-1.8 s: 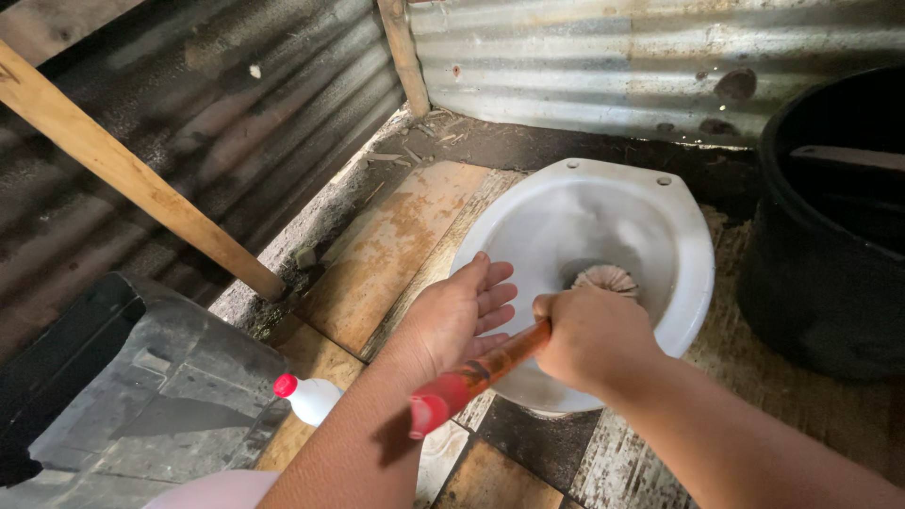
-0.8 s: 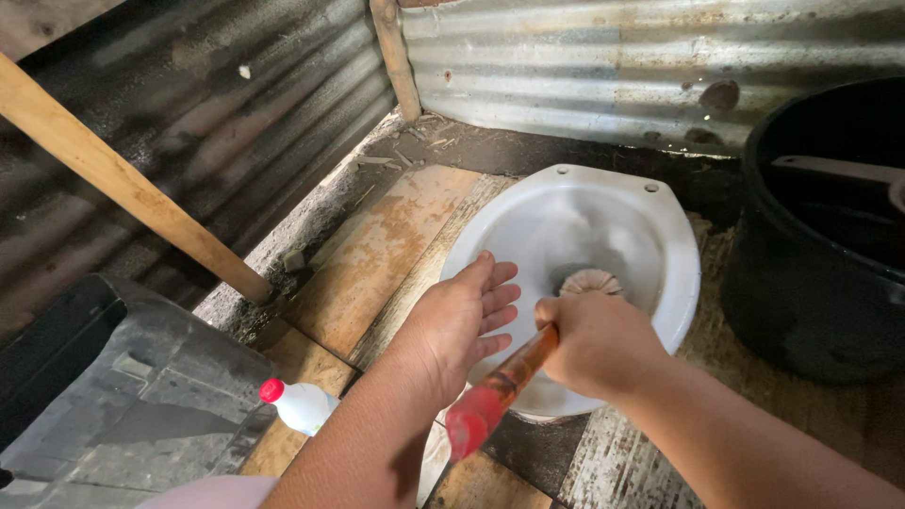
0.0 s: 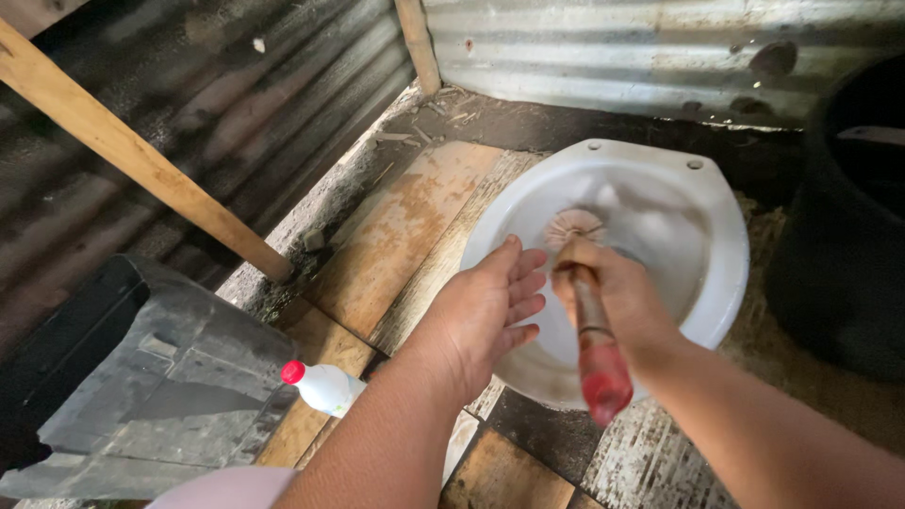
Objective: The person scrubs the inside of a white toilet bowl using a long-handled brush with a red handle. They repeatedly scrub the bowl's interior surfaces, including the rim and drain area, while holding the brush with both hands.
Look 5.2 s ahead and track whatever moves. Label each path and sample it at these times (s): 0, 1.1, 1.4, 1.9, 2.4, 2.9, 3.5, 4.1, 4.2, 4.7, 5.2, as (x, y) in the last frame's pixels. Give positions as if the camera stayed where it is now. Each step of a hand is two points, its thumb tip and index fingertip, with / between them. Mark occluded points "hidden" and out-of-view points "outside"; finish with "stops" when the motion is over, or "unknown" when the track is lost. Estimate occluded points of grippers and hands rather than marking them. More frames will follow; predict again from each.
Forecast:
toilet brush with long orange handle and red cap: (583, 283) (648, 240) (641, 287) (548, 290) (551, 333) (571, 311) (568, 317) (587, 322) (595, 325) (596, 340) (604, 344)
left hand: (508, 242)/(540, 261) (498, 247)/(537, 262) (496, 250)/(538, 263) (483, 236)/(539, 254) (515, 240)/(544, 273) (505, 237)/(538, 268) (504, 233)/(535, 248) (511, 233)/(547, 250) (510, 233)/(543, 250) (526, 235)/(557, 254) (524, 233)/(554, 252)
right hand: (570, 258)/(560, 280) (582, 261)/(581, 277) (576, 272)/(574, 283) (517, 278)/(505, 286) (542, 332)/(533, 320) (570, 306)/(561, 312) (534, 316)/(529, 322) (551, 293)/(560, 319) (571, 306)/(569, 321) (590, 330)/(595, 331) (601, 348)/(604, 348)

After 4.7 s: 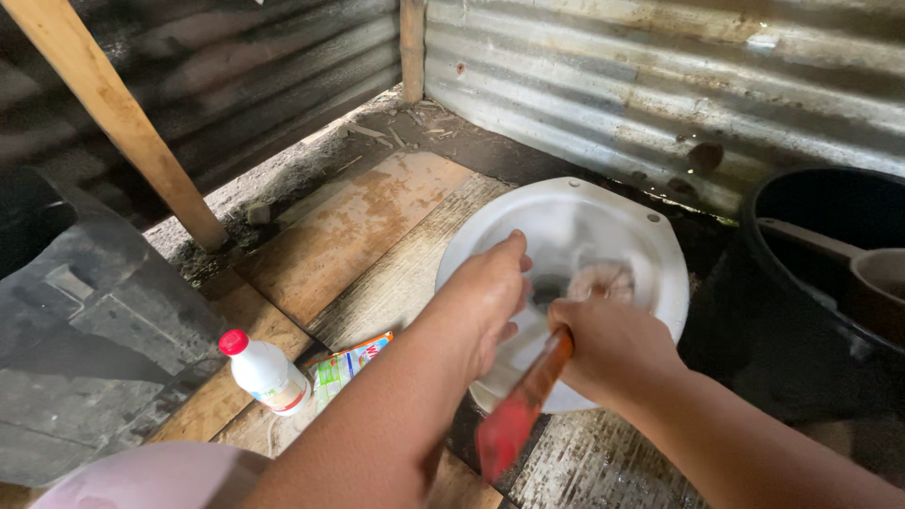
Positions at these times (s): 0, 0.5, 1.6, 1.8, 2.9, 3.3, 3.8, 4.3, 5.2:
toilet brush with long orange handle and red cap: (557, 349) (565, 353) (554, 301) (570, 256) (450, 253) (444, 259) (470, 288) (490, 300) (467, 297)
left hand: (516, 241)/(533, 267) (516, 239)/(531, 264) (539, 278)/(549, 289) (563, 307)/(570, 284) (497, 269)/(494, 264) (502, 271)/(503, 278) (531, 287)/(528, 300) (550, 303)/(552, 315) (526, 297)/(524, 304)
right hand: (555, 339)/(557, 342) (564, 355)/(564, 357) (542, 333)/(539, 325) (533, 287)/(544, 293) (570, 325)/(566, 303) (540, 334)/(542, 307) (553, 313)/(554, 293) stops

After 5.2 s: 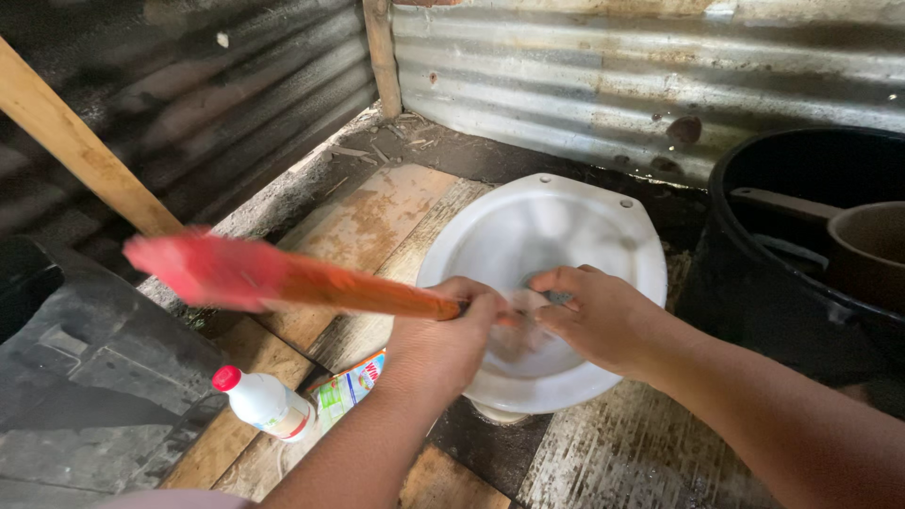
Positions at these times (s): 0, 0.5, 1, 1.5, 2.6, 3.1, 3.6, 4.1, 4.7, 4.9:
toilet brush with long orange handle and red cap: (441, 307) (453, 304) (448, 295) (426, 288) (455, 291) (403, 290) (394, 292) (413, 295) (409, 292) (397, 292)
left hand: (497, 300)/(500, 306) (504, 293)/(510, 304) (495, 280)/(491, 287) (472, 269)/(479, 276) (514, 281)/(514, 286) (464, 292)/(460, 299) (449, 288)/(448, 293) (472, 290)/(463, 301) (467, 296)/(465, 305) (463, 291)/(462, 293)
right hand: (530, 314)/(535, 291) (526, 320)/(529, 287) (529, 317)/(535, 288) (531, 318)/(538, 293) (537, 293)/(540, 286) (529, 296)/(538, 279) stops

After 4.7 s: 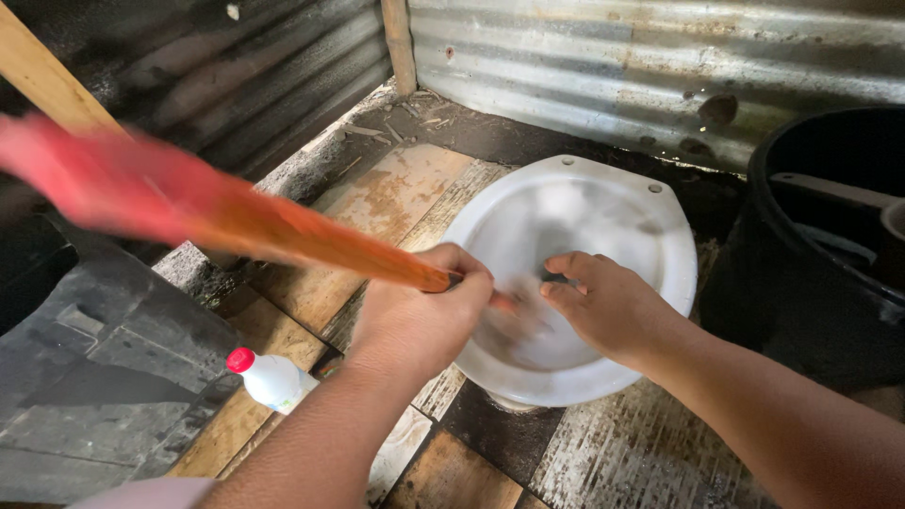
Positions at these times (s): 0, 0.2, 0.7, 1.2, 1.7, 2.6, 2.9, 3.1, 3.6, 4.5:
toilet brush with long orange handle and red cap: (428, 277) (416, 277) (439, 283) (436, 267) (413, 249) (443, 295) (433, 286) (467, 295) (441, 295) (401, 289)
left hand: (488, 282)/(486, 292) (485, 277)/(483, 279) (486, 292)/(485, 292) (482, 274)/(480, 278) (471, 261)/(471, 275) (511, 281)/(510, 285) (492, 281)/(491, 288) (533, 282)/(531, 292) (493, 270)/(504, 276) (462, 287)/(467, 295)
right hand: (544, 287)/(553, 270) (547, 287)/(554, 271) (547, 287)/(556, 269) (547, 286)/(554, 270) (545, 285)/(555, 272) (568, 289)/(568, 277) (570, 307)/(572, 281) (581, 304)/(577, 279) (575, 298)/(574, 269) (563, 296)/(564, 269)

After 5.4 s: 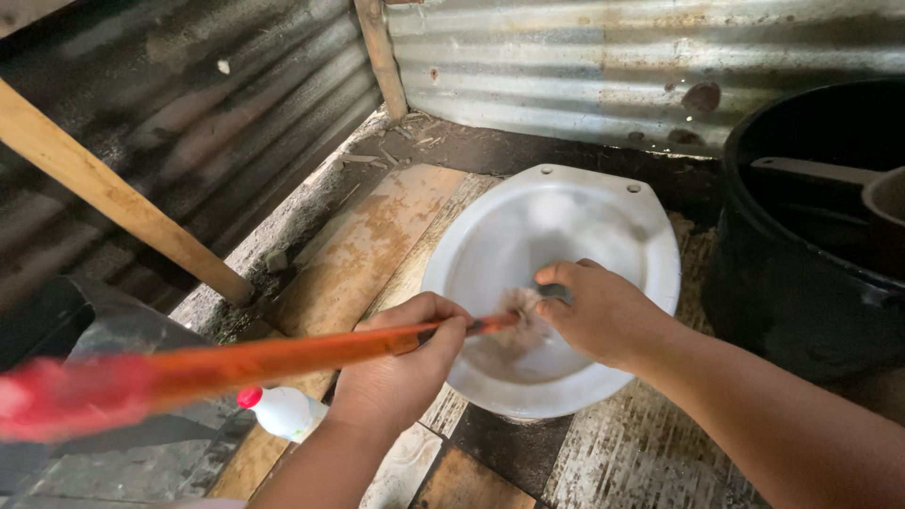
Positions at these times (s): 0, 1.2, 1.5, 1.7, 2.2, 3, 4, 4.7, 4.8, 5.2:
toilet brush with long orange handle and red cap: (407, 336) (449, 310) (499, 316) (518, 290) (529, 301) (532, 318) (536, 291) (577, 264) (557, 285) (561, 284)
left hand: (467, 322)/(467, 330) (488, 310)/(445, 271) (484, 312)/(495, 280) (424, 283)/(429, 250) (463, 298)/(463, 277) (493, 291)/(498, 279) (492, 276)/(492, 274) (498, 275)/(495, 269) (499, 273)/(498, 268) (494, 266)/(502, 262)
right hand: (539, 304)/(545, 279) (461, 350)/(450, 291) (486, 317)/(481, 295) (473, 279)/(484, 291) (498, 298)/(494, 293) (510, 284)/(505, 283) (508, 276)/(506, 276) (527, 263)/(521, 252) (505, 280)/(498, 269) (516, 290)/(513, 275)

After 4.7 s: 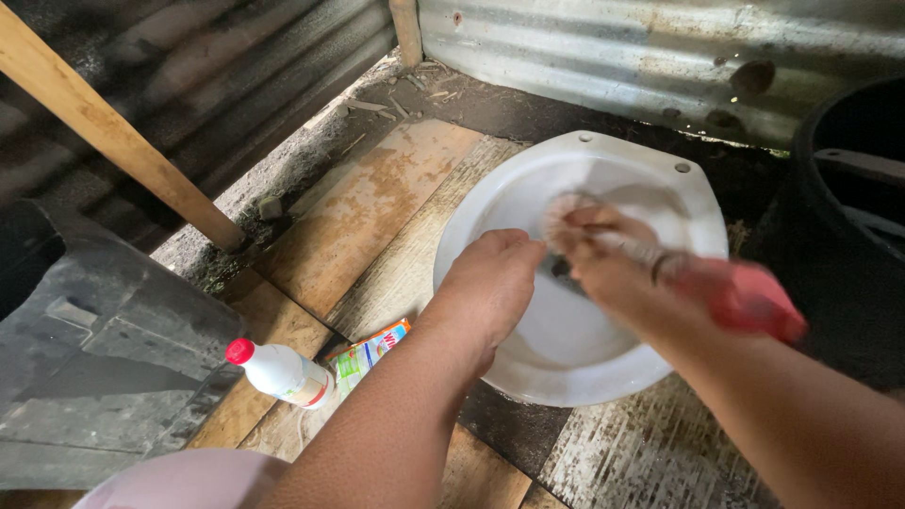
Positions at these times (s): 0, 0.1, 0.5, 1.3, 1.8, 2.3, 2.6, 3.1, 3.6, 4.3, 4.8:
toilet brush with long orange handle and red cap: (611, 243) (587, 263) (592, 263) (540, 313) (590, 255) (593, 248) (604, 255) (606, 252) (607, 259) (588, 231) (462, 228)
left hand: (535, 246)/(525, 240) (536, 244)/(528, 239) (532, 235)/(534, 233) (535, 274)/(533, 257) (518, 224)/(530, 229) (531, 232)/(552, 255) (529, 226)/(537, 232) (521, 231)/(539, 246) (519, 242)/(540, 252) (567, 271)/(559, 245) (500, 191)/(523, 232)
right hand: (557, 237)/(550, 224) (531, 252)/(523, 240) (543, 265)/(539, 249) (545, 313)/(531, 300) (546, 265)/(555, 266) (548, 264)/(551, 277) (553, 260)/(557, 267) (549, 257)/(544, 268) (547, 259)/(545, 266) (556, 261)/(570, 266) (559, 295)/(569, 245)

